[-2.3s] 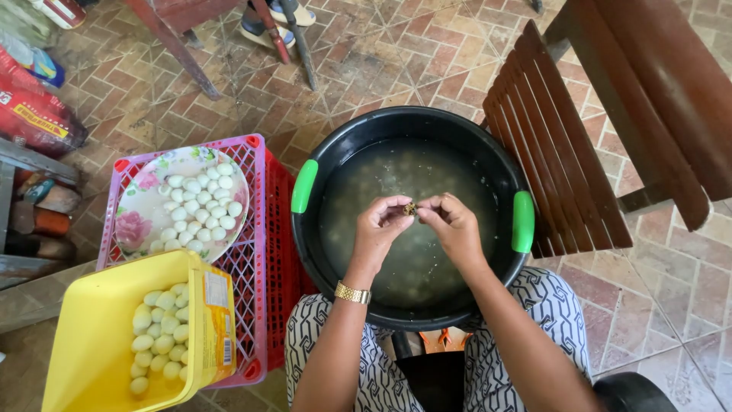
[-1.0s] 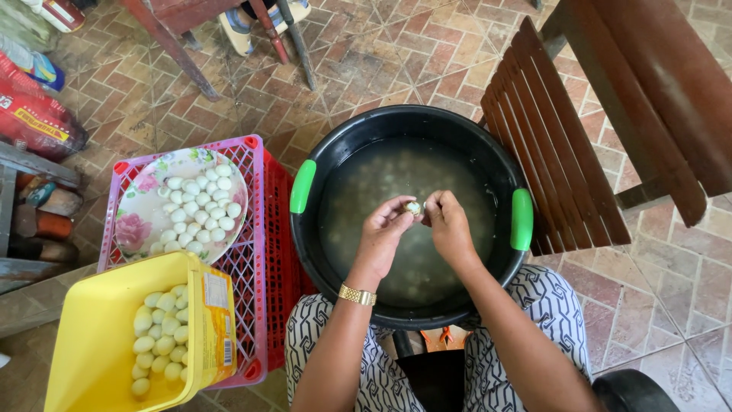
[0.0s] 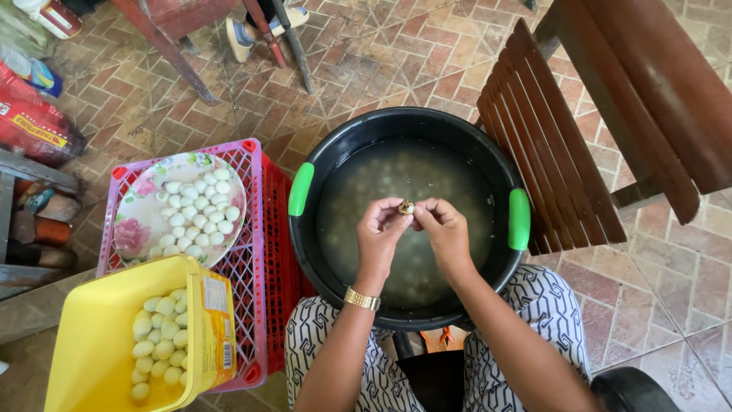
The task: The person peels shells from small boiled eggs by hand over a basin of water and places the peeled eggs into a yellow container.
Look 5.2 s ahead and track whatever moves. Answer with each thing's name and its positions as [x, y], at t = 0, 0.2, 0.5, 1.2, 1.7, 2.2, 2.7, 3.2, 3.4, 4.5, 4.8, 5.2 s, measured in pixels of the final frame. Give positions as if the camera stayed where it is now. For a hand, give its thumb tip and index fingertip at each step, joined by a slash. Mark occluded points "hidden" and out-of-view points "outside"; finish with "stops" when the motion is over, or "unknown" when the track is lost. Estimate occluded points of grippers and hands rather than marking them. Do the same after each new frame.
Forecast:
left hand: [413, 216]/[401, 200] [416, 217]/[403, 201] [414, 215]/[404, 197] [395, 213]/[393, 201] [416, 225]/[406, 206] [421, 225]/[411, 208] [417, 223]/[413, 206] [391, 210]/[398, 197] [394, 211]/[393, 195] [425, 222]/[416, 204] [409, 215]/[405, 197] [409, 216]/[406, 198]
right hand: [416, 207]/[416, 207] [419, 207]/[416, 210] [425, 205]/[421, 211] [430, 267]/[427, 265] [409, 218]/[414, 209] [418, 211]/[422, 215] [427, 201]/[423, 210] [434, 229]/[438, 231] [418, 261]/[415, 262] [425, 203]/[419, 214] stops

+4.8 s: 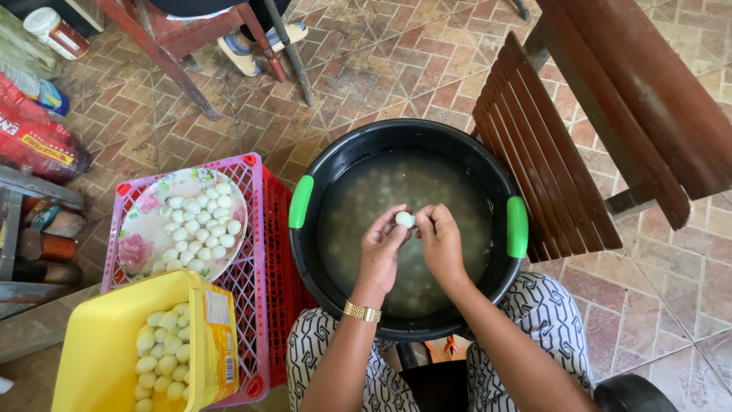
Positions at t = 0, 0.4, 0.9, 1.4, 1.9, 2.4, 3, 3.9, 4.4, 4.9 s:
right hand: [418, 213]/[417, 225] [423, 212]/[418, 220] [417, 271]/[419, 262] [406, 221]/[407, 213] [421, 213]/[417, 220] [418, 215]/[414, 221] [440, 255]/[435, 257] [408, 221]/[411, 227] [420, 215]/[423, 228] [416, 214]/[418, 227]

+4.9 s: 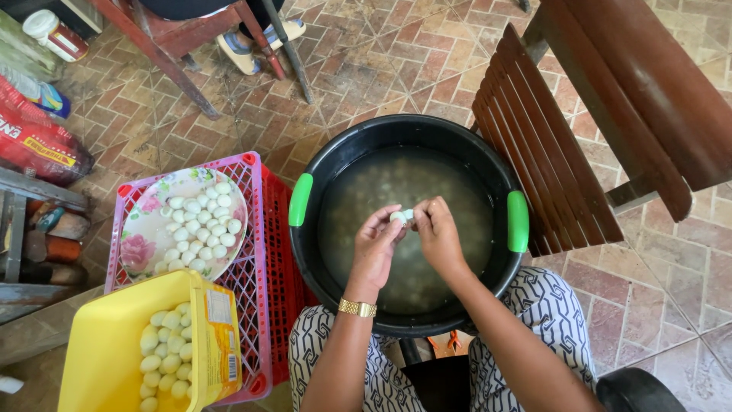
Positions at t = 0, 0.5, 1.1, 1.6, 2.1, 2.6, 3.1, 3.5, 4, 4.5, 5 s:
small quail egg: [399, 217] [387, 216] [397, 217] [398, 219] [405, 218] [388, 220] [395, 238] [400, 252] [416, 223] [424, 200] [385, 202]
left hand: [402, 220]/[398, 206] [387, 217]/[387, 204] [395, 219]/[391, 209] [398, 220]/[392, 211] [403, 220]/[399, 205] [381, 216]/[386, 201] [385, 263]/[383, 245] [398, 238]/[393, 236] [413, 247]/[410, 246] [427, 254]/[422, 255] [422, 261]/[429, 265]
right hand: [415, 211]/[417, 224] [439, 246]/[438, 249] [399, 221]/[406, 214] [406, 215]/[408, 220] [419, 210]/[415, 220] [439, 208]/[439, 202] [405, 266]/[401, 258] [396, 264]/[394, 240] [421, 220]/[408, 213] [422, 205]/[414, 194] [383, 210]/[381, 200]

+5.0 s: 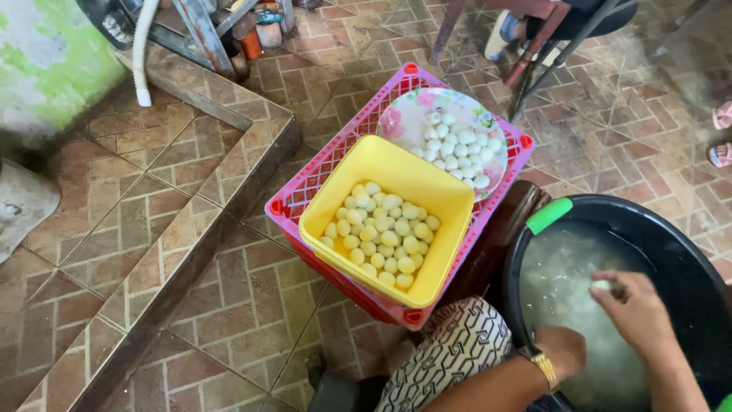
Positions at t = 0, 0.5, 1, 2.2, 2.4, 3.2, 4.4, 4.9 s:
handful of speckled quail eggs: hidden hidden hidden [540, 353] [548, 355] [564, 323] hidden hidden
small quail egg: hidden hidden hidden hidden hidden hidden [536, 297] [568, 307]
left hand: [578, 357]/[570, 363] [556, 338]/[551, 344] [542, 339]/[532, 346] [534, 360]/[531, 340] [544, 363]/[538, 341] [559, 316]/[548, 283] [554, 284]/[537, 290] [582, 298]/[569, 303]
right hand: [595, 290]/[596, 280] [396, 255]/[380, 248] [566, 324]/[563, 320] [554, 333]/[530, 332] [559, 343]/[539, 323] [570, 336]/[566, 317] [573, 321]/[566, 318] [566, 309]/[575, 306]

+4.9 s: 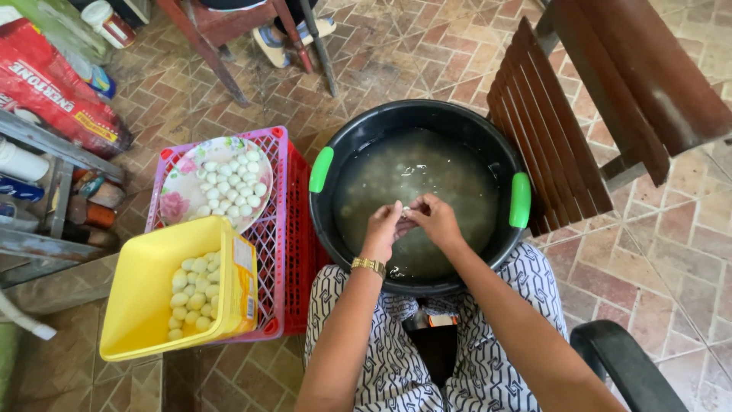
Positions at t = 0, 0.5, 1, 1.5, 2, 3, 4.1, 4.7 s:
left hand: [402, 199]/[403, 208] [398, 197]/[399, 202] [396, 203]/[401, 205] [414, 212]/[408, 197] [403, 206]/[404, 197] [396, 205]/[395, 198] [409, 210]/[403, 202] [403, 209]/[403, 205]
right hand: [406, 214]/[411, 206] [411, 207]/[411, 205] [416, 207]/[415, 206] [417, 205]/[416, 207] [414, 205]/[412, 210] stops

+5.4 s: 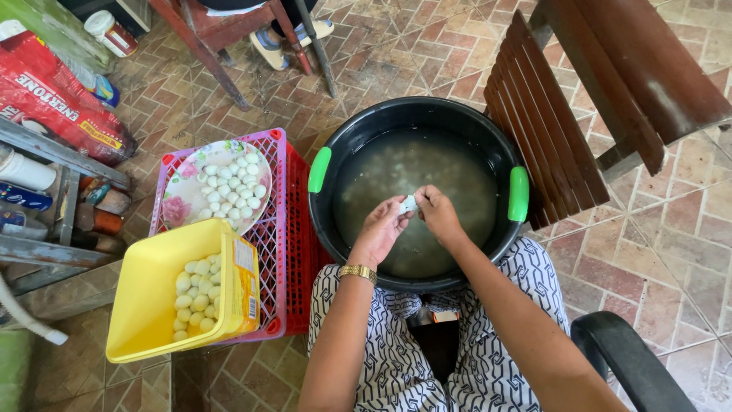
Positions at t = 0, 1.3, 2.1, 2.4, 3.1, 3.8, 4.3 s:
small quail egg: [405, 206] [401, 205] [389, 203] [323, 178] hidden hidden hidden
handful of speckled quail eggs: hidden hidden hidden hidden hidden [407, 267] [405, 238]
left hand: [399, 203]/[404, 197] [398, 205]/[400, 199] [384, 200]/[391, 191] [319, 172]/[319, 167] [391, 211]/[395, 214] [414, 265]/[409, 259] [399, 217]/[396, 221]
right hand: [417, 195]/[413, 199] [399, 209]/[404, 202] [433, 197]/[444, 178] [430, 254]/[432, 246] [425, 258]/[427, 253] [405, 269]/[412, 265] [402, 218]/[398, 223]

